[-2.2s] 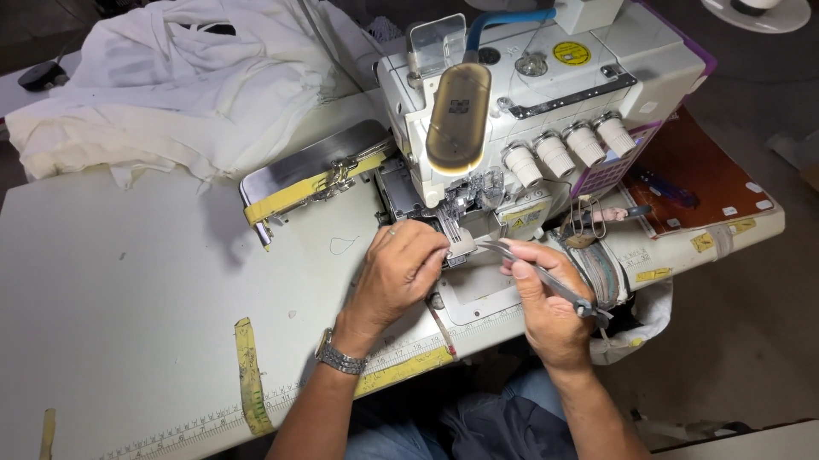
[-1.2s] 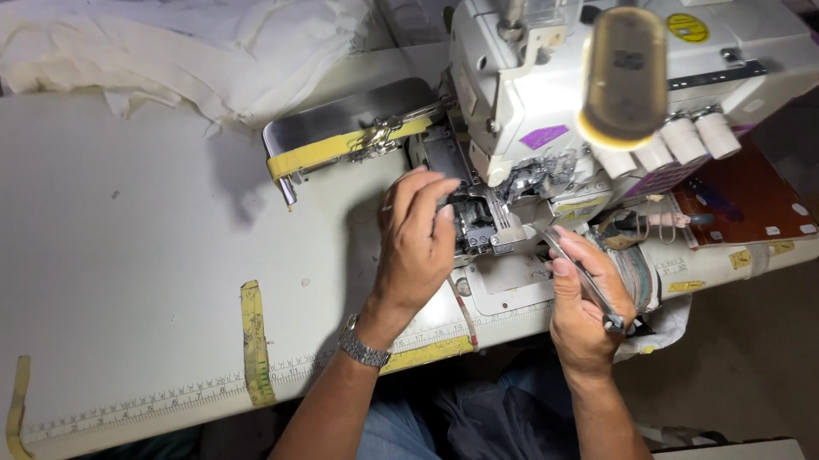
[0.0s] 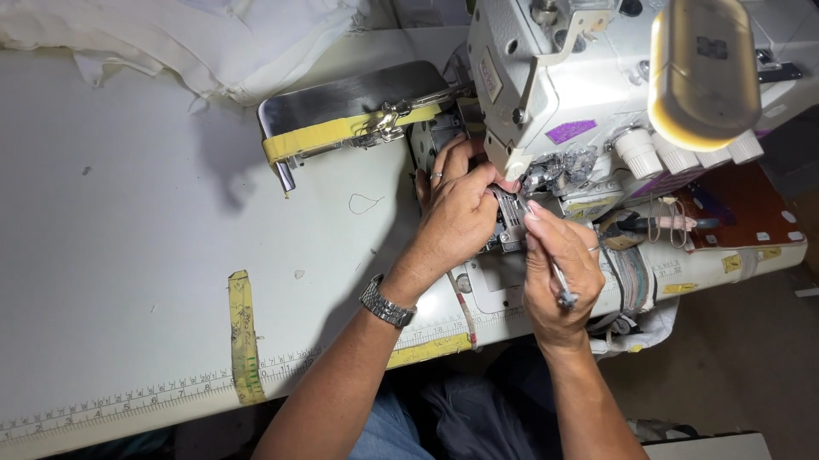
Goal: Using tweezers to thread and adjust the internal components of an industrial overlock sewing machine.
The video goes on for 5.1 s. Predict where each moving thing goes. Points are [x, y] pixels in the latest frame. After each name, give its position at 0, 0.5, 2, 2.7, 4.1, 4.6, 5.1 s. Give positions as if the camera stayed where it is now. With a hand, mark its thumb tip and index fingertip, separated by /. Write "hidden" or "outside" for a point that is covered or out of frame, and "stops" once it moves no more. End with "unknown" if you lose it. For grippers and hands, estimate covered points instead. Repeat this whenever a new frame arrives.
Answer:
metal tweezers: [553, 264] [596, 248] [624, 316] [697, 320] [581, 301] [565, 294] [563, 293]
left hand: [491, 196]/[507, 187] [501, 207]/[524, 197] [543, 254]/[545, 250] [543, 254]/[548, 246] [511, 237]/[528, 235] stops
right hand: [526, 234]/[525, 219] [573, 229]/[570, 215] [606, 280]/[577, 261] [778, 305]/[687, 282] [567, 289]/[570, 265] [552, 278]/[553, 258] [548, 278]/[548, 261]

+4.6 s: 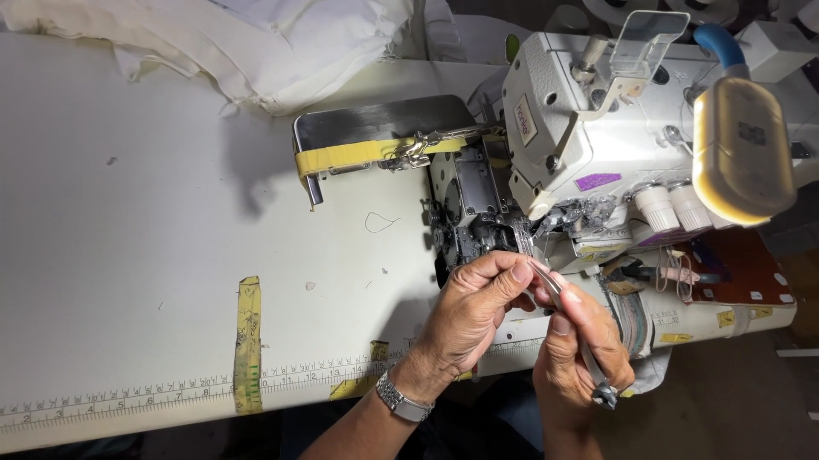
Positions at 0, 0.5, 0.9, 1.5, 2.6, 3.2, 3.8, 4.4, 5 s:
metal tweezers: [576, 332] [572, 331] [585, 324] [583, 285] [575, 275] stops
left hand: [528, 270]/[549, 273] [527, 271]/[548, 272] [516, 277]/[523, 255] [497, 212]/[526, 218] [499, 218]/[522, 225] [498, 218]/[523, 223] [498, 218]/[523, 223] [500, 218]/[524, 224] [518, 221]/[520, 218]
right hand: [564, 316]/[566, 296] [559, 315]/[560, 299] [565, 303]/[566, 282] [563, 259]/[561, 244] [560, 249]/[563, 239] [555, 248]/[559, 237] [555, 248]/[559, 237] [555, 245]/[557, 235] [552, 258]/[557, 245]

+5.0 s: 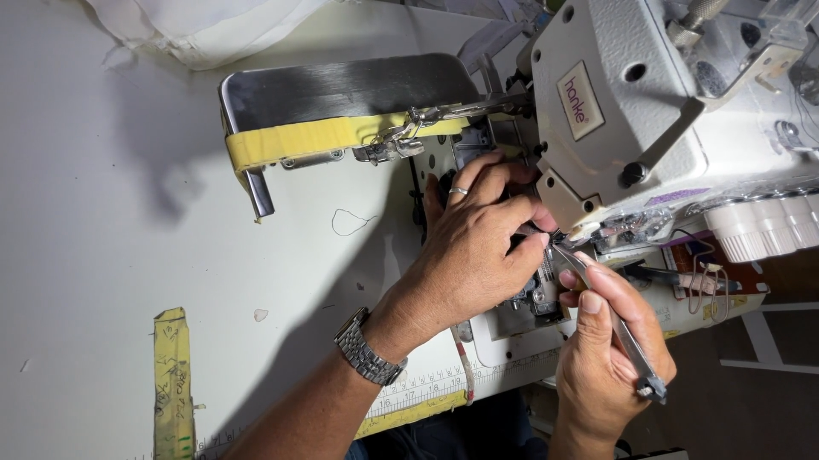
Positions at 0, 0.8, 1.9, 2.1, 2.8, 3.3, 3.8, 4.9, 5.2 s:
left hand: [540, 238]/[541, 232] [528, 234]/[541, 241] [529, 233]/[541, 236] [526, 235]/[544, 237] [528, 236]/[542, 243] [523, 234]/[535, 231] [550, 237]/[540, 252] [514, 239]/[546, 238] [514, 238]/[544, 237]
right hand: [591, 293]/[593, 273] [593, 279]/[594, 262] [594, 277]/[593, 261] [593, 278]/[595, 262] [591, 278]/[595, 263] [593, 280]/[596, 266] [589, 297]/[587, 278] [593, 287]/[588, 271] [592, 287]/[590, 271]

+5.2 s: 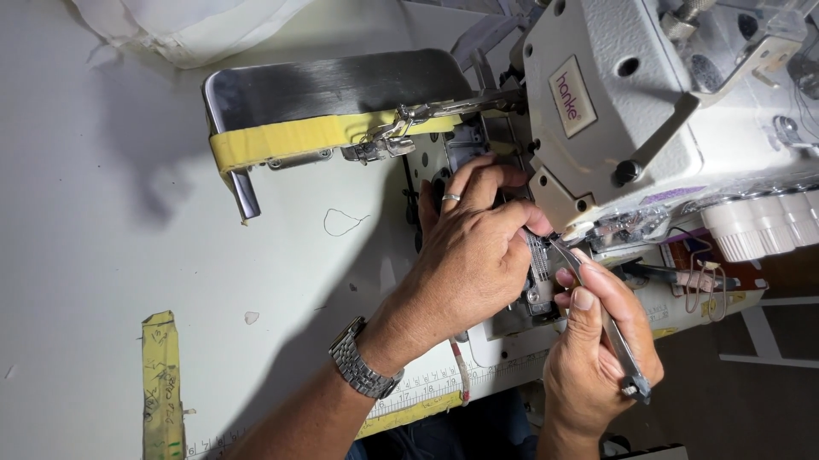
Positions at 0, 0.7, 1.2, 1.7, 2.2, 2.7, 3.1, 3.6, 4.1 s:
left hand: [508, 237]/[538, 237] [511, 238]/[538, 238] [513, 241]/[537, 237] [516, 240]/[538, 237] [517, 240]/[536, 235] [515, 237]/[536, 231] [519, 240]/[527, 230] [534, 234]/[523, 252] [527, 226]/[526, 227]

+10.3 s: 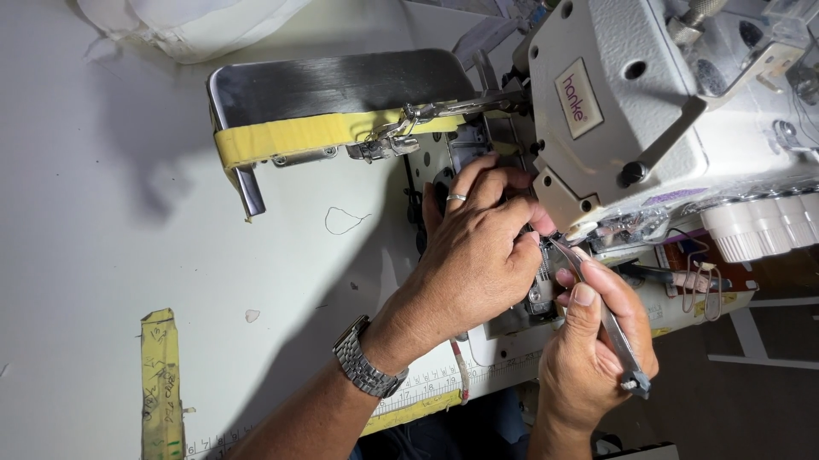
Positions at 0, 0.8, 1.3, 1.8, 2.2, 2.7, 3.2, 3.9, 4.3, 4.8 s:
metal tweezers: [604, 312] [605, 316] [604, 315] [605, 314] [604, 312] [606, 312] [630, 354] [735, 341] [774, 336] [626, 404]
purple thread snips: hidden hidden hidden hidden hidden hidden hidden [691, 239] [753, 326] [585, 371]
left hand: [521, 241]/[537, 234] [513, 240]/[539, 238] [514, 243]/[538, 240] [516, 240]/[538, 229] [520, 239]/[539, 234] [520, 238]/[537, 231] [549, 260]/[545, 264] [596, 351]/[605, 350] [600, 343]/[596, 338] [595, 339]/[594, 336]
right hand: [590, 284]/[589, 268] [590, 288]/[588, 275] [590, 287]/[588, 271] [589, 283]/[586, 268] [588, 281]/[587, 265] [589, 284]/[590, 268] [610, 315]/[609, 298] [693, 247]/[699, 260] [761, 326]/[776, 309] [585, 391]/[573, 341]

